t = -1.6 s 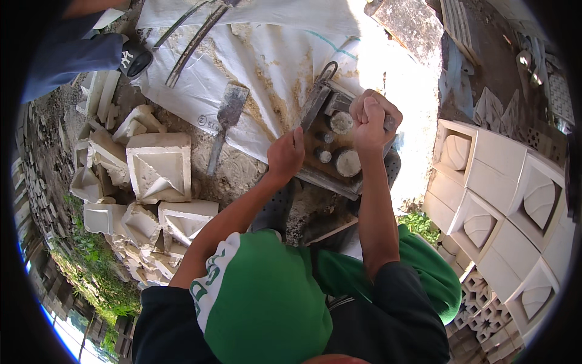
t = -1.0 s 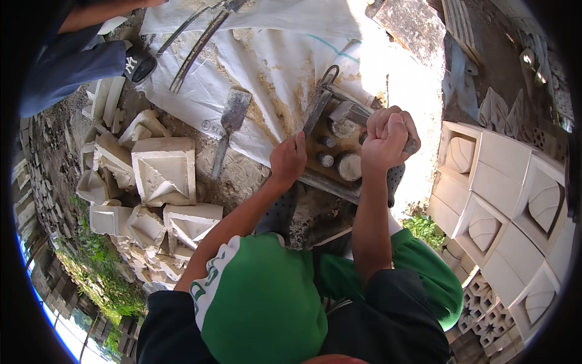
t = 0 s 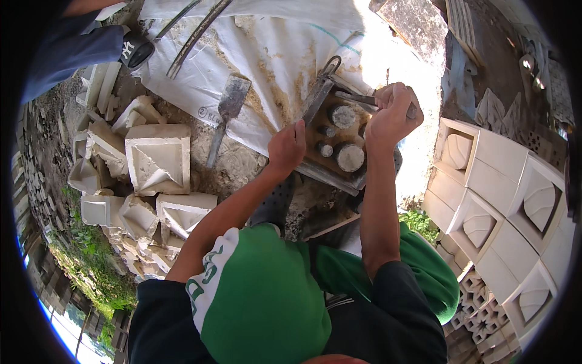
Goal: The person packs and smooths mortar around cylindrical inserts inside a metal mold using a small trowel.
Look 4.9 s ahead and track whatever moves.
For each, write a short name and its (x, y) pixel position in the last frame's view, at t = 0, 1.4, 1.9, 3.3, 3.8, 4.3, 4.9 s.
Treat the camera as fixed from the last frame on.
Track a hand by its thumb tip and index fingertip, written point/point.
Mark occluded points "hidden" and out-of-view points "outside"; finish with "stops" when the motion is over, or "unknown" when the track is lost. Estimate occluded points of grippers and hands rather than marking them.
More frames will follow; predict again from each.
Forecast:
small flat-bladed metal trowel: (369, 100) (367, 105) (363, 110) (355, 105) (363, 103) (365, 101) (352, 114)
right hand: (396, 88)/(388, 108) (375, 94)/(366, 108) (389, 98)/(377, 118) (370, 86)/(364, 106) (380, 91)/(374, 114) (389, 93)/(378, 116) (379, 90)/(384, 122)

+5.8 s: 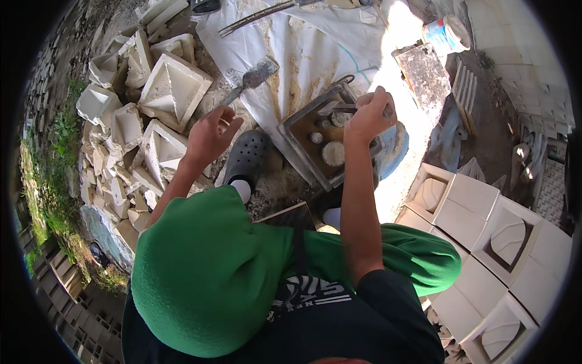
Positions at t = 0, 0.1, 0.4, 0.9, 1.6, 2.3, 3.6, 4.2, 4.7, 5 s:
small flat-bladed metal trowel: (353, 106) (339, 105) (371, 115) (370, 132) (371, 146) (374, 143) (350, 122) (354, 116) (343, 112) (348, 104)
left hand: (243, 126)/(234, 120) (288, 119)/(279, 108) (332, 135)/(328, 121) (325, 129)/(322, 122) (321, 132)/(313, 124) (323, 128)/(319, 120) (321, 131)/(316, 121) (323, 131)/(314, 101) (322, 130)/(313, 95) (323, 130)/(317, 95)
right hand: (368, 82)/(363, 101) (363, 86)/(358, 102) (417, 108)/(403, 127) (410, 132)/(394, 150) (421, 161)/(405, 169) (420, 154)/(405, 163) (367, 118)/(365, 136) (383, 107)/(375, 126) (358, 89)/(355, 115) (369, 73)/(364, 96)

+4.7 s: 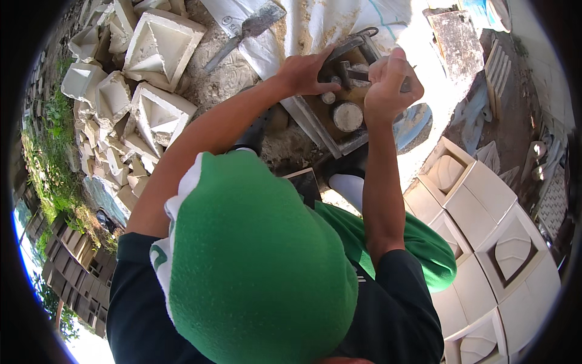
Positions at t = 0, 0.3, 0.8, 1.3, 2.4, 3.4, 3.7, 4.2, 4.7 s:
small flat-bladed metal trowel: (366, 76) (373, 67) (375, 81) (373, 62) (381, 64) (364, 75) (363, 75) (363, 80) (406, 112)
right hand: (389, 50)/(381, 83) (406, 33)/(395, 62) (399, 54)/(388, 79) (409, 30)/(387, 44) (415, 36)/(411, 70) (388, 44)/(384, 75) (392, 47)/(381, 71) (390, 55)/(375, 75) (460, 107)/(423, 118)

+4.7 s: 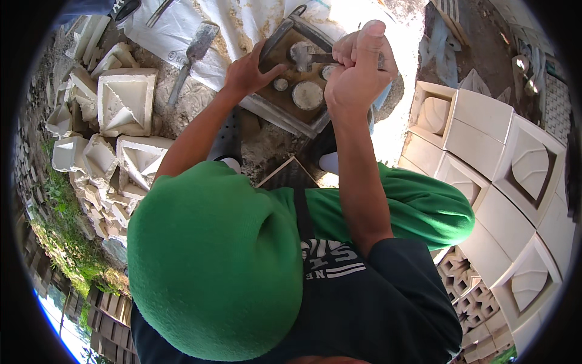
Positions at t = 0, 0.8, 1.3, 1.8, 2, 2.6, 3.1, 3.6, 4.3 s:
small flat-bladed metal trowel: (329, 58) (309, 64) (303, 54) (325, 55) (350, 74) (361, 80) (348, 75) (347, 73) (344, 80)
left hand: (283, 68)/(263, 41) (264, 56)/(259, 45) (266, 57)/(262, 48) (262, 58)/(262, 44) (251, 57)/(253, 46) (277, 92)/(277, 50) (279, 92)/(264, 52) (279, 92)/(263, 51) (262, 61)/(257, 44)
right hand: (379, 25)/(352, 57) (326, 23)/(311, 37) (317, 23)/(313, 48) (318, 20)/(309, 37) (377, 36)/(373, 73) (434, 83)/(424, 101) (420, 75)/(409, 85) (416, 77)/(406, 87) (410, 85)/(403, 90)

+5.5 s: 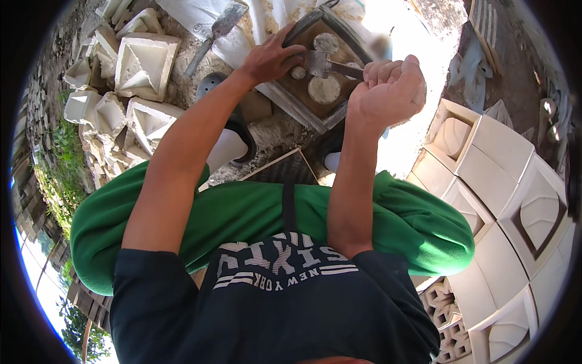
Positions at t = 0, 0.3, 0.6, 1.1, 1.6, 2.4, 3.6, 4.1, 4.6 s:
small flat-bladed metal trowel: (352, 71) (333, 56) (332, 52) (331, 36) (335, 51) (313, 65) (282, 63) (301, 62) (328, 61)
left hand: (299, 61)/(303, 50) (300, 61)/(303, 51) (299, 61)/(303, 50) (299, 58)/(300, 36) (299, 57)/(297, 26) (312, 57)/(291, 34) (309, 55)/(291, 37) (312, 55)/(293, 38) (305, 50)/(289, 33)
right hand: (412, 60)/(398, 89) (371, 32)/(360, 58) (372, 27)/(353, 39) outside/(342, 22) (359, 12)/(342, 21) (387, 56)/(370, 91) (299, 54)/(303, 72) (317, 51)/(318, 71) (354, 38)/(353, 66)

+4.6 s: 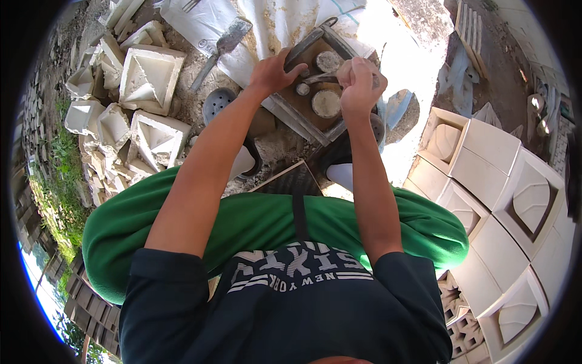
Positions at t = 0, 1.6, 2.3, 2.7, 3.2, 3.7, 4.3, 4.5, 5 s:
small flat-bladed metal trowel: (334, 79) (351, 83) (350, 90) (352, 84) (348, 92) (334, 79) (324, 85) (328, 94) (324, 89)
right hand: (356, 58)/(355, 83) (390, 59)/(388, 84) (382, 72)/(373, 94) (388, 68)/(379, 84) (380, 79)/(369, 99) (353, 56)/(360, 80) (342, 58)/(340, 84) (357, 68)/(352, 96) (341, 77)/(340, 97)

